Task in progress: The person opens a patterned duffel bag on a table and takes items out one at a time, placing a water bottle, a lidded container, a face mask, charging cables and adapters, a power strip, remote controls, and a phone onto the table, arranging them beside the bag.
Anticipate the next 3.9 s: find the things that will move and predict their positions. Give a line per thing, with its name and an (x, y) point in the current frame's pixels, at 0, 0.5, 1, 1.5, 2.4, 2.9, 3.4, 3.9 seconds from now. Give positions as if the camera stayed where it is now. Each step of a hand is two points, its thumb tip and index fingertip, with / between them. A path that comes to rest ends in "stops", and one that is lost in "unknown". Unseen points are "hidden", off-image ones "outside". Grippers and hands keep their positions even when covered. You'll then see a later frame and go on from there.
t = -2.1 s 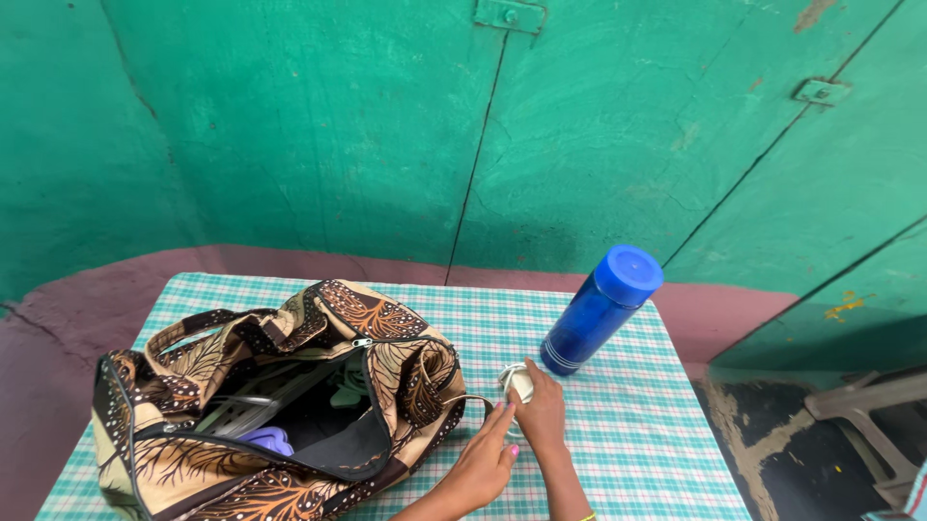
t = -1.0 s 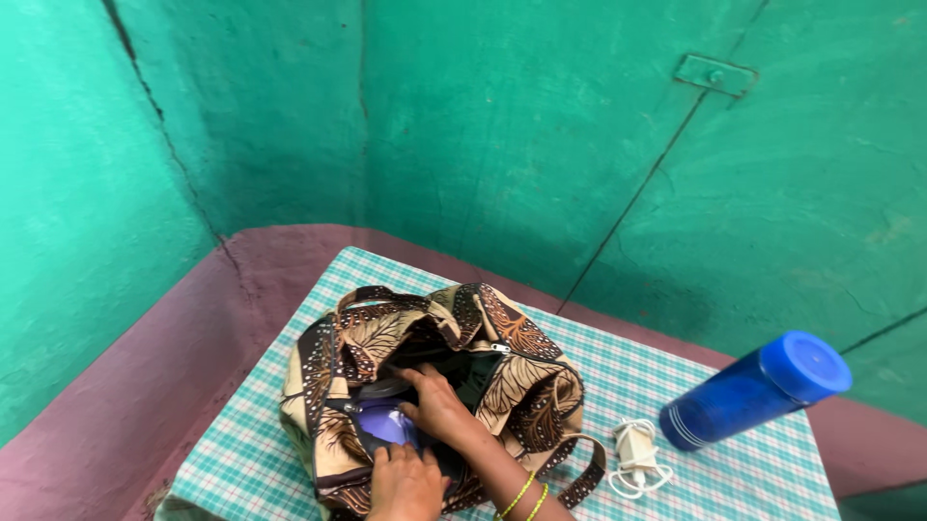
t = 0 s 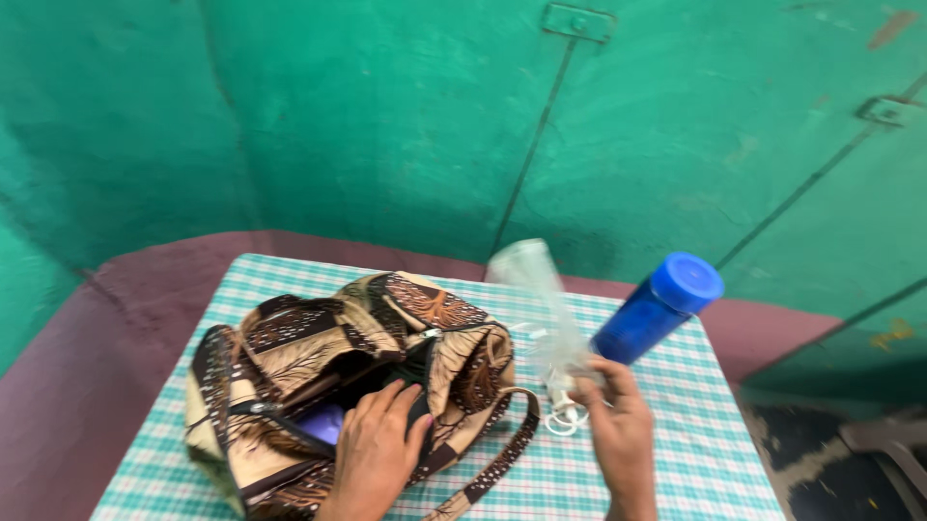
brown patterned duffel bag: (348, 394) (345, 390) (345, 390) (341, 398) (345, 395) (350, 393) (335, 396) (359, 379)
clear plastic case: (539, 307) (544, 360) (529, 375) (522, 364) stops
purple lidded container: (320, 426) (320, 426) (320, 426) (320, 425) (319, 423) (347, 394) (526, 358) (644, 465)
left hand: (427, 418)/(412, 382) (508, 453)/(504, 422) (496, 465)/(494, 433) (346, 432)/(344, 433) (362, 486)/(346, 482) (362, 478)/(345, 468) (427, 437)/(424, 409) (573, 510)/(584, 489)
right hand: (581, 383)/(581, 365) (557, 399)/(567, 396) (538, 414)/(552, 406) (451, 383)/(436, 366) (320, 443)/(347, 401) (347, 408)/(372, 356) (553, 367)/(576, 332) (660, 481)/(697, 489)

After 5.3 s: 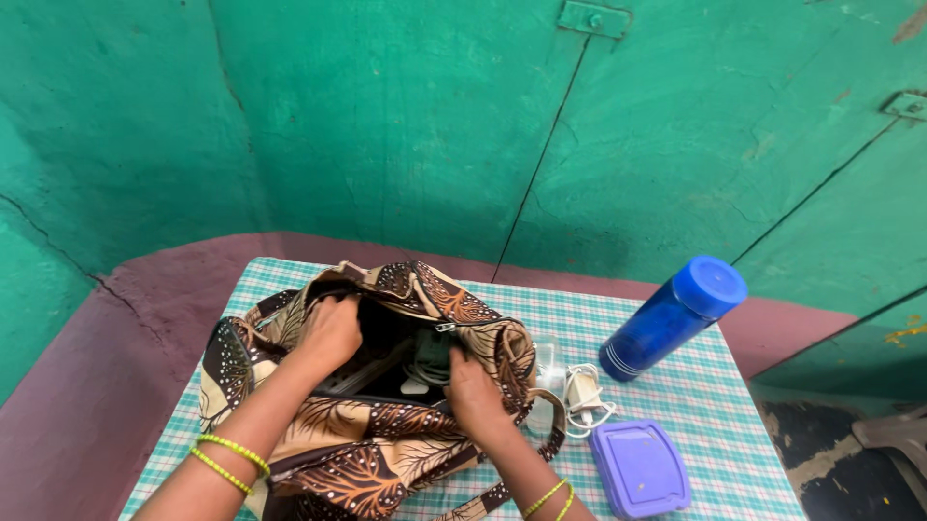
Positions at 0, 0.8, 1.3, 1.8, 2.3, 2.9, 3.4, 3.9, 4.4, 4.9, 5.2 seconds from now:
white adapter with wrapped cable: (429, 362) (430, 363) (413, 359) (512, 392) (592, 455) (592, 481) (611, 485) (596, 481) (590, 495) stops
left hand: (349, 324)/(352, 308) (380, 332)/(383, 311) (383, 334)/(385, 314) (442, 381)/(459, 345) (530, 380)/(531, 375) (443, 396)/(453, 380) (427, 377)/(429, 379) (422, 364)/(429, 363) (409, 363)/(416, 359) (399, 367)/(403, 362) (387, 380)/(395, 377)
right hand: (451, 385)/(454, 353) (442, 364)/(443, 344) (415, 376)/(434, 338) (539, 371)/(490, 377) (628, 422)/(567, 417) (577, 482)/(613, 454) (591, 491)/(632, 469) (569, 484)/(610, 436) (461, 414)/(467, 381) (423, 382)/(437, 356) (431, 357)/(422, 358)

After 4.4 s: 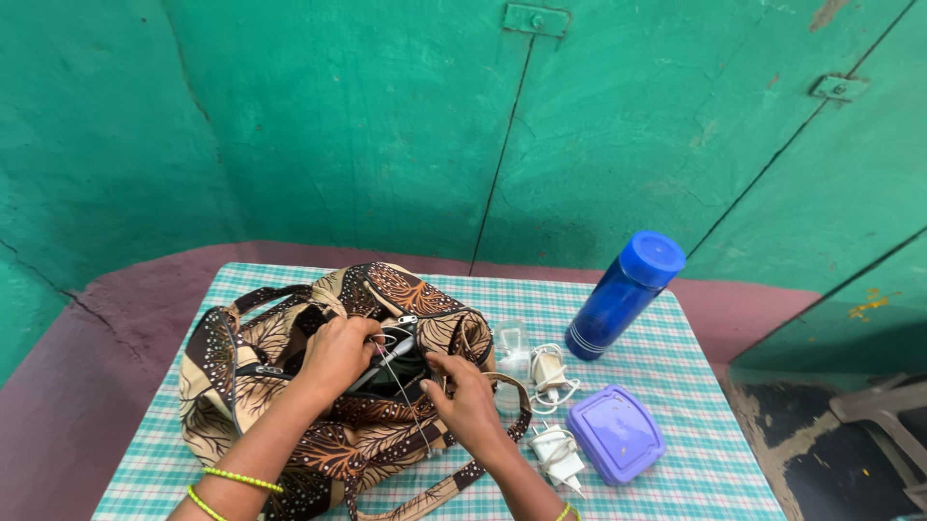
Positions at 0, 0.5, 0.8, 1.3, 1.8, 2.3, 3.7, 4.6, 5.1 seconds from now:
brown patterned duffel bag: (336, 391) (336, 391) (336, 391) (335, 389) (330, 387) (328, 372) stops
grey neckband earphones: (388, 357) (376, 360) (376, 359) (395, 362) (464, 306) (395, 287) (549, 320) (610, 308) (600, 303)
thin black cable: hidden hidden hidden hidden hidden (360, 361) (494, 356) (523, 398) (533, 476)
left hand: (373, 343)/(380, 339) (363, 346)/(367, 341) (353, 359)/(360, 356) (321, 366)/(342, 345) (389, 342)/(389, 330) (373, 300)/(378, 301) (494, 327)/(504, 329) (529, 385)/(526, 357) (509, 316)/(506, 311)
right hand: (423, 385)/(428, 355) (386, 358)/(400, 335) (396, 338)/(388, 340) (390, 370)/(391, 356) (518, 276)/(519, 266) (505, 340)/(519, 319) (597, 337)/(570, 332) (678, 341)/(651, 327) (681, 345)/(661, 331)

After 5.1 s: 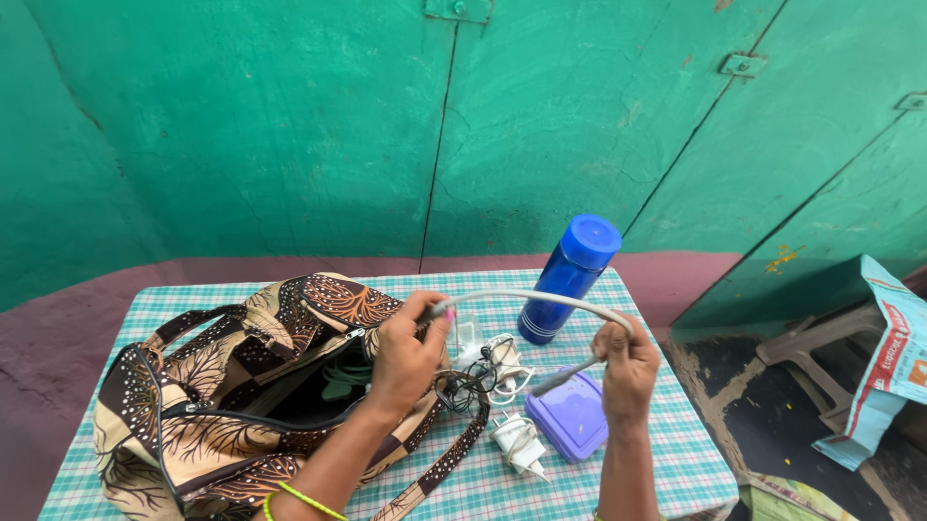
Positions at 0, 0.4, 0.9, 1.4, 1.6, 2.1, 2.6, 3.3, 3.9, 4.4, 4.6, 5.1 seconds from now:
brown patterned duffel bag: (261, 402) (261, 402) (261, 402) (261, 402) (261, 402) (261, 402) (261, 402) (261, 402) (261, 402) (275, 408) (269, 401) (280, 398)
grey neckband earphones: (536, 295) (532, 281) (552, 257) (649, 311) (765, 297) (874, 305) (658, 302) (586, 343) stops
left hand: (449, 318)/(446, 313) (476, 289)/(469, 286) (459, 276)/(452, 269) (554, 344)/(550, 300) (545, 425)/(527, 334) (540, 427)/(551, 399) (532, 426)/(537, 413) (526, 401)/(529, 393) (443, 383)/(454, 373) (273, 399)/(278, 376) (240, 376)/(250, 313) (253, 395)/(255, 369)
right hand: (615, 327)/(597, 315) (542, 354)/(541, 348) (592, 338)/(572, 345) (557, 337)/(537, 316) (618, 329)/(598, 310) (744, 333)/(724, 307) (660, 348)/(659, 348) (616, 435)/(621, 401) (601, 365)/(607, 347) (321, 399)/(318, 384) (333, 392)/(335, 369) (317, 383)/(312, 354)

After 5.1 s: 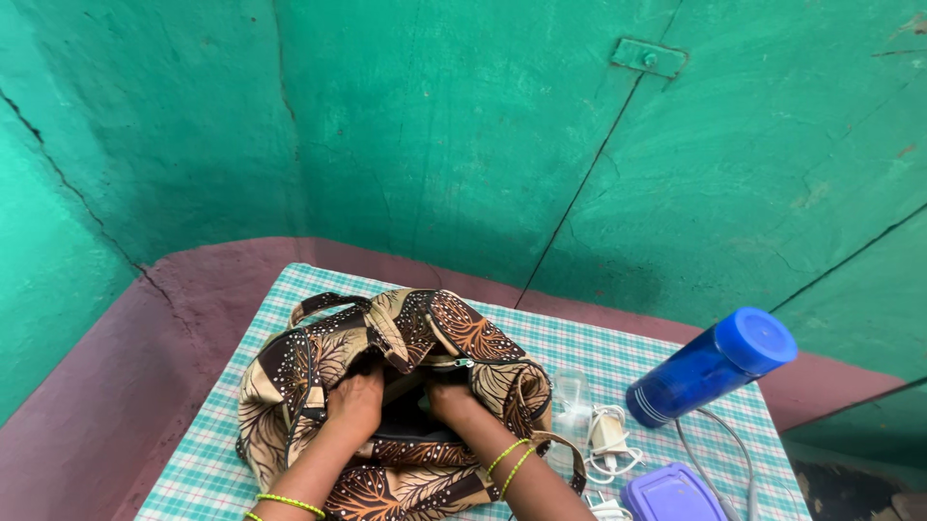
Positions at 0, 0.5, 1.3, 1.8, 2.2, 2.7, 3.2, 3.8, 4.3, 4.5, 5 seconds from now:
brown patterned duffel bag: (391, 408) (398, 409) (402, 418) (398, 422) (397, 417) (379, 412) (305, 418) (249, 425) (265, 423) (262, 428) (249, 432)
white power strip with cord: hidden hidden (394, 410) (403, 437) (646, 280) (737, 251) (533, 269) (506, 316) (503, 327) (491, 337) (476, 347)
left hand: (369, 398)/(375, 373) (377, 412)/(366, 425) (351, 441)/(354, 419) (355, 433)/(350, 371) (347, 399)/(359, 366) (293, 373)/(317, 333) (170, 402)/(186, 327) (76, 438)/(125, 370) (162, 411)/(155, 388) (219, 415)/(202, 368) (421, 460)/(420, 396)
right hand: (419, 398)/(421, 368) (425, 403)/(422, 380) (436, 394)/(431, 374) (440, 419)/(436, 389) (544, 330)/(544, 310) (646, 322)/(664, 301) (558, 316)/(572, 283) (516, 321)/(514, 306) (501, 332)/(500, 312) (486, 339)/(490, 325) (479, 364)/(493, 342)

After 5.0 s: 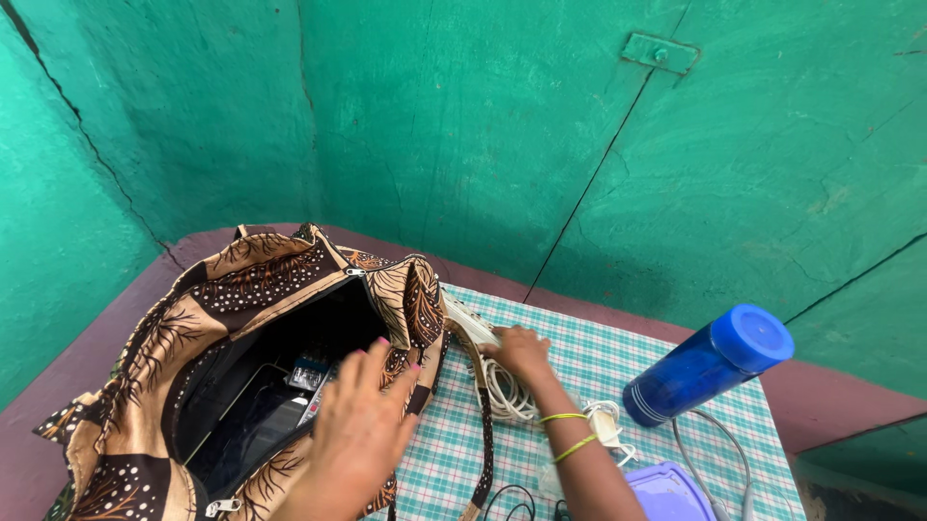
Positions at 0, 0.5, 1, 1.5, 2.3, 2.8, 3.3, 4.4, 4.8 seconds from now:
brown patterned duffel bag: (253, 388) (253, 388) (253, 388) (284, 386) (308, 384) (292, 387) (298, 365) stops
white power strip with cord: (478, 333) (486, 340) (500, 365) (490, 358) (490, 358) (490, 358) (490, 358) (505, 368) (506, 378)
black remote control: (317, 398) (317, 398) (317, 398) (317, 398) (335, 403) (314, 345) (342, 287) (583, 412) (553, 392)
left hand: (411, 421)/(415, 361) (507, 459)/(511, 441) (506, 473)/(511, 443) (390, 480)/(363, 449) (379, 457)/(366, 424) (265, 399)/(248, 371) (304, 395)/(270, 332) (542, 406)/(533, 384) (532, 455)/(507, 392)
right hand: (480, 350)/(496, 331) (492, 382)/(507, 343) (493, 425)/(524, 395) (420, 352)/(419, 332) (344, 375)/(324, 366) (357, 328)/(337, 319) (335, 359)/(342, 320) (555, 445)/(554, 437) (534, 432)/(555, 422)

